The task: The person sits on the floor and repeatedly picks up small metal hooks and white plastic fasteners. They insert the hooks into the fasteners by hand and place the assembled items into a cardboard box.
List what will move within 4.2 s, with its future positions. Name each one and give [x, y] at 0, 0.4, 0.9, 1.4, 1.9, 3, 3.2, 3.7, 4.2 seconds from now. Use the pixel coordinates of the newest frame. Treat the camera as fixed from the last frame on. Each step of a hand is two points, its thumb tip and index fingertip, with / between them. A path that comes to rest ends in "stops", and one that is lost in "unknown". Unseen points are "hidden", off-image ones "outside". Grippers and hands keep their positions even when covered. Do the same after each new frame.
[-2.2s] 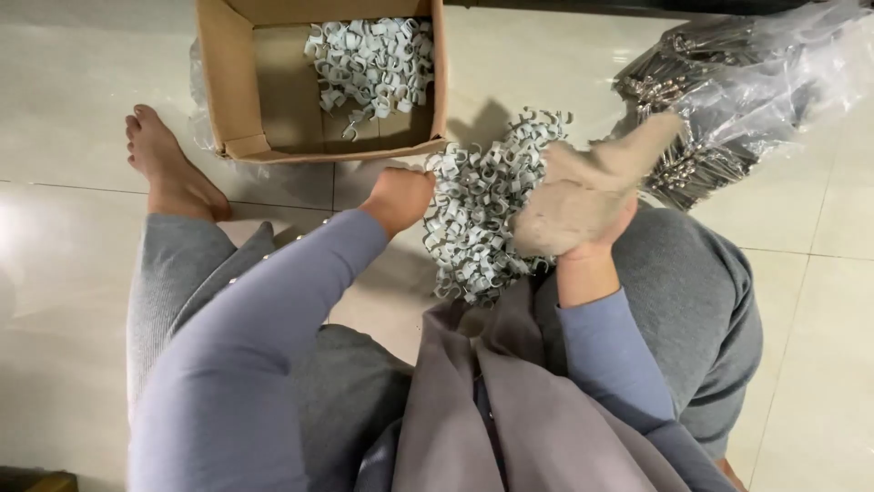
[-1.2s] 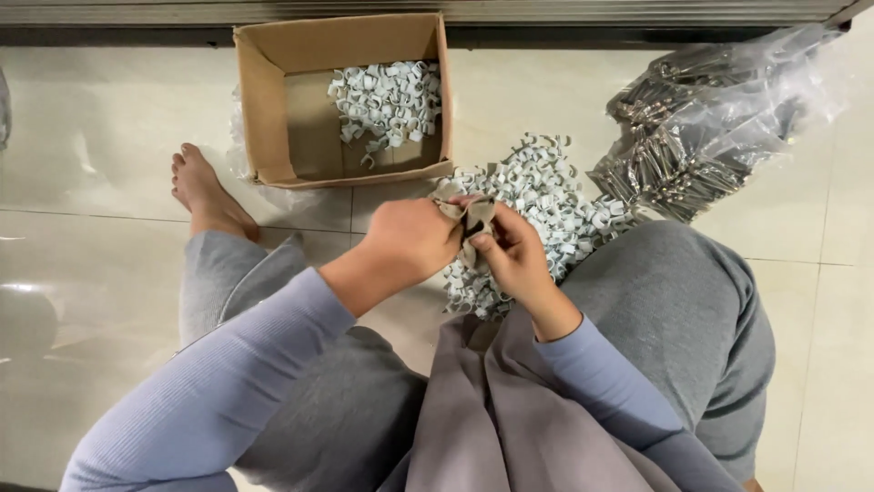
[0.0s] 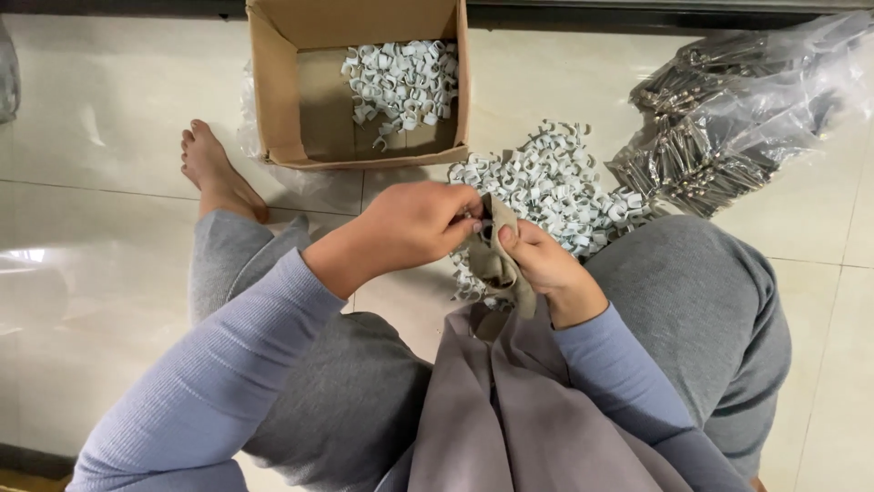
beige cloth: [501, 254] [501, 255] [491, 216] [500, 241] [492, 228] [623, 164] [604, 166] [541, 171] [521, 183]
left hand: [474, 222]/[470, 217] [471, 209]/[460, 211] [481, 212]/[473, 229] [475, 213]/[472, 236] [476, 222]/[476, 244] [458, 242]/[444, 227] [454, 235]/[448, 225] [533, 175]/[537, 196] [507, 213]/[512, 224]
right hand: [504, 231]/[485, 249] [506, 202]/[478, 230] [492, 215]/[481, 204] [510, 189]/[483, 190] [485, 240]/[485, 212] [701, 161]/[678, 117] [670, 152]/[636, 118] [563, 179]/[538, 150] [519, 198]/[518, 197]

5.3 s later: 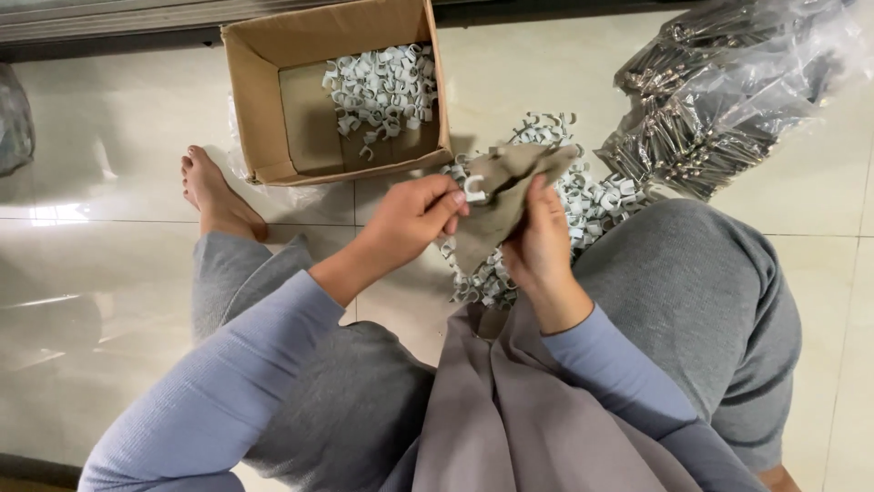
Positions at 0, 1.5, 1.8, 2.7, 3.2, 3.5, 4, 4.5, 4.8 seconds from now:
beige cloth: [505, 194] [537, 191] [497, 175] [542, 180] [547, 155] [549, 159] [459, 194] [472, 227] [470, 244]
white plastic clip: [474, 189] [463, 203] [470, 208] [369, 119] hidden hidden hidden hidden hidden
white plastic clip: hidden hidden hidden hidden hidden hidden [434, 209] [445, 225] [451, 234]
left hand: [463, 197]/[464, 217] [450, 209]/[456, 223] [452, 211]/[439, 226] [376, 146]/[350, 114] [438, 240]/[438, 236] [443, 218]/[445, 221] [442, 230]/[422, 240] [443, 232]/[428, 242] [450, 241]/[441, 248]
right hand: [538, 174]/[512, 167] [534, 177]/[541, 188] [507, 191]/[500, 208] [562, 153]/[544, 156] [613, 134]/[568, 99] [612, 152]/[571, 131] [466, 203]/[468, 203] [471, 237]/[467, 239] [468, 249]/[468, 234]

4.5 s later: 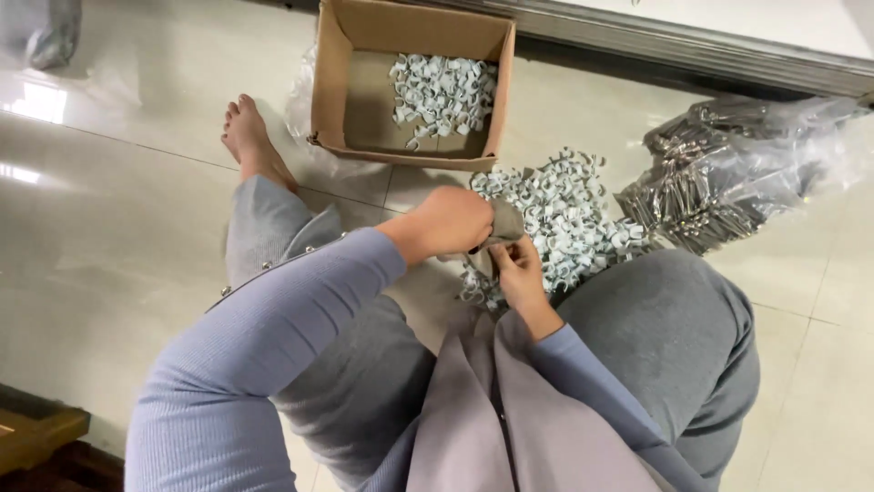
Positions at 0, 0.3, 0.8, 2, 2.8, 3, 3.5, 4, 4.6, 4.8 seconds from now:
beige cloth: [500, 230] [495, 244] [495, 267] [518, 249] [608, 210] [608, 203] [593, 202] [602, 197] [564, 193] [549, 199]
white plastic clip: [492, 217] [494, 227] [497, 242] [506, 227] hidden hidden hidden hidden hidden hidden
left hand: [482, 225]/[464, 231] [488, 234]/[475, 239] [492, 233]/[481, 241] [497, 229]/[476, 225] [466, 239]/[468, 228] [464, 232]/[465, 226] [468, 244]/[463, 227] [476, 229]/[468, 224] [531, 211]/[534, 221] [534, 219]/[535, 231]
right hand: [497, 238]/[493, 239] [493, 248]/[495, 235] [489, 246]/[475, 248] [539, 221]/[523, 219] [585, 241]/[585, 221] [580, 248]/[580, 231] [598, 272]/[596, 262] [574, 209]/[572, 203] [534, 212]/[530, 216] [536, 217]/[527, 232]

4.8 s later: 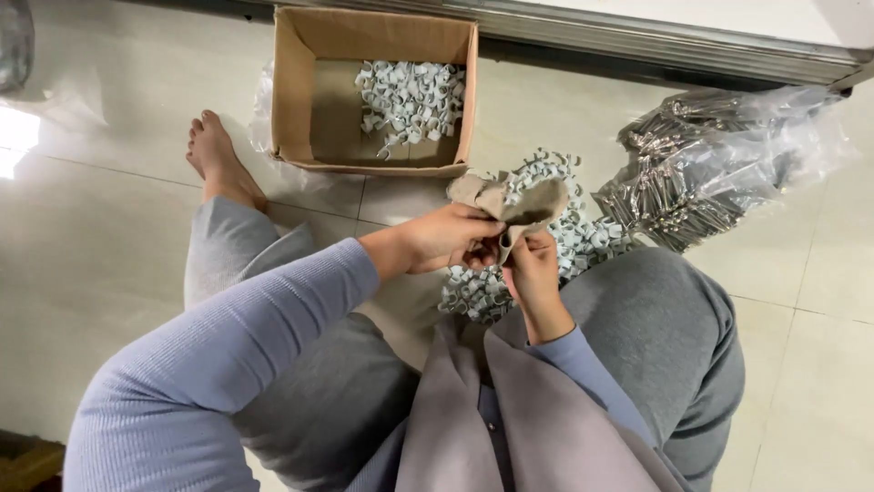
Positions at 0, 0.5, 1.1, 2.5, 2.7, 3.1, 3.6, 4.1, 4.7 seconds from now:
beige cloth: [516, 208] [529, 210] [502, 253] [493, 242] [495, 241] [508, 238] [513, 232] [589, 224] [589, 209]
white plastic clip: [509, 222] [517, 242] hidden hidden hidden [493, 233] [487, 204] hidden hidden
left hand: [501, 229]/[504, 241] [514, 242]/[515, 253] [499, 232]/[474, 243] [494, 244]/[504, 223] [499, 237]/[500, 221] [504, 255]/[506, 221] [492, 208]/[499, 203] [433, 216]/[433, 214] [450, 240]/[447, 232]
right hand: [504, 227]/[497, 242] [563, 227]/[524, 229] [480, 244]/[485, 244] [497, 236]/[500, 228] [496, 234]/[501, 227] [517, 218]/[513, 216] [544, 211]/[533, 212] [630, 212]/[612, 204] [617, 202]/[594, 180]

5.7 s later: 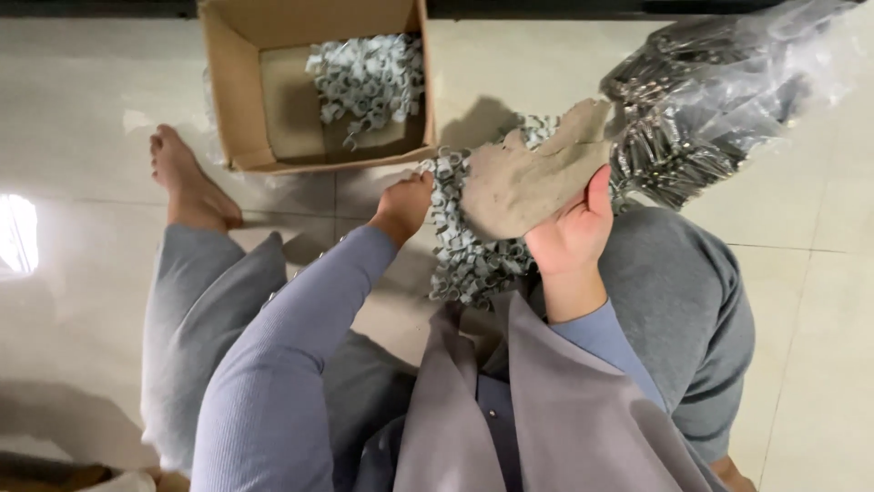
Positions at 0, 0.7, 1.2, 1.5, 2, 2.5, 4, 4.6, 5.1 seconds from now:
beige cloth: [537, 175] [477, 178] [477, 190] [471, 198] [492, 208] [465, 208] [475, 225] [469, 240] [469, 241]
left hand: [425, 205]/[419, 189] [467, 176]/[465, 163] [463, 198]/[457, 203] [454, 197]/[447, 213] [473, 208]/[476, 225] [457, 202]/[466, 215] [461, 218]/[441, 251] [440, 223]/[416, 257] [455, 232]/[431, 260]
right hand: [607, 171]/[576, 135] [476, 215]/[474, 175] [475, 202]/[473, 185] [461, 214]/[468, 189] [504, 202]/[501, 213] [459, 211]/[462, 196] [501, 199]/[468, 197] [490, 201]/[465, 225] [483, 207]/[465, 231]

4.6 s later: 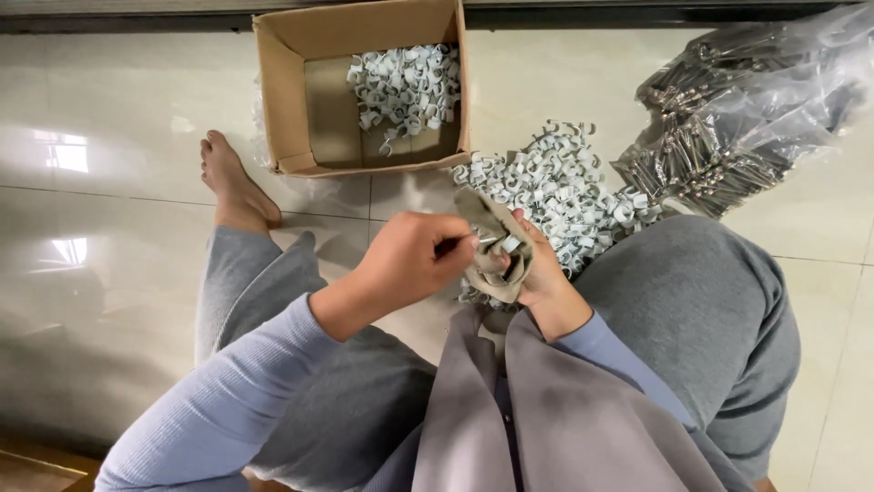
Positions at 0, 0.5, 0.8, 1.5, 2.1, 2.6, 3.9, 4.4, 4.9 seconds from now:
beige cloth: [496, 249] [496, 250] [496, 249] [498, 247] [531, 229] [631, 199] [562, 265] [549, 270] [526, 268]
white plastic clip: [509, 243] [506, 243] [497, 251] [494, 256] [489, 239] hidden hidden hidden hidden
left hand: [469, 232]/[445, 264] [483, 241]/[459, 268] [486, 241]/[461, 269] [486, 243]/[485, 271] [472, 227]/[475, 257] [438, 235]/[437, 227] [468, 202]/[472, 201] [480, 204]/[486, 199] [510, 244]/[511, 232]
right hand: [518, 211]/[492, 234] [511, 216]/[492, 240] [508, 218]/[496, 239] [516, 224]/[510, 249] [577, 193]/[542, 196] [685, 180]/[664, 170] [604, 249]/[577, 232] [576, 250]/[548, 242] [544, 251]/[532, 261]

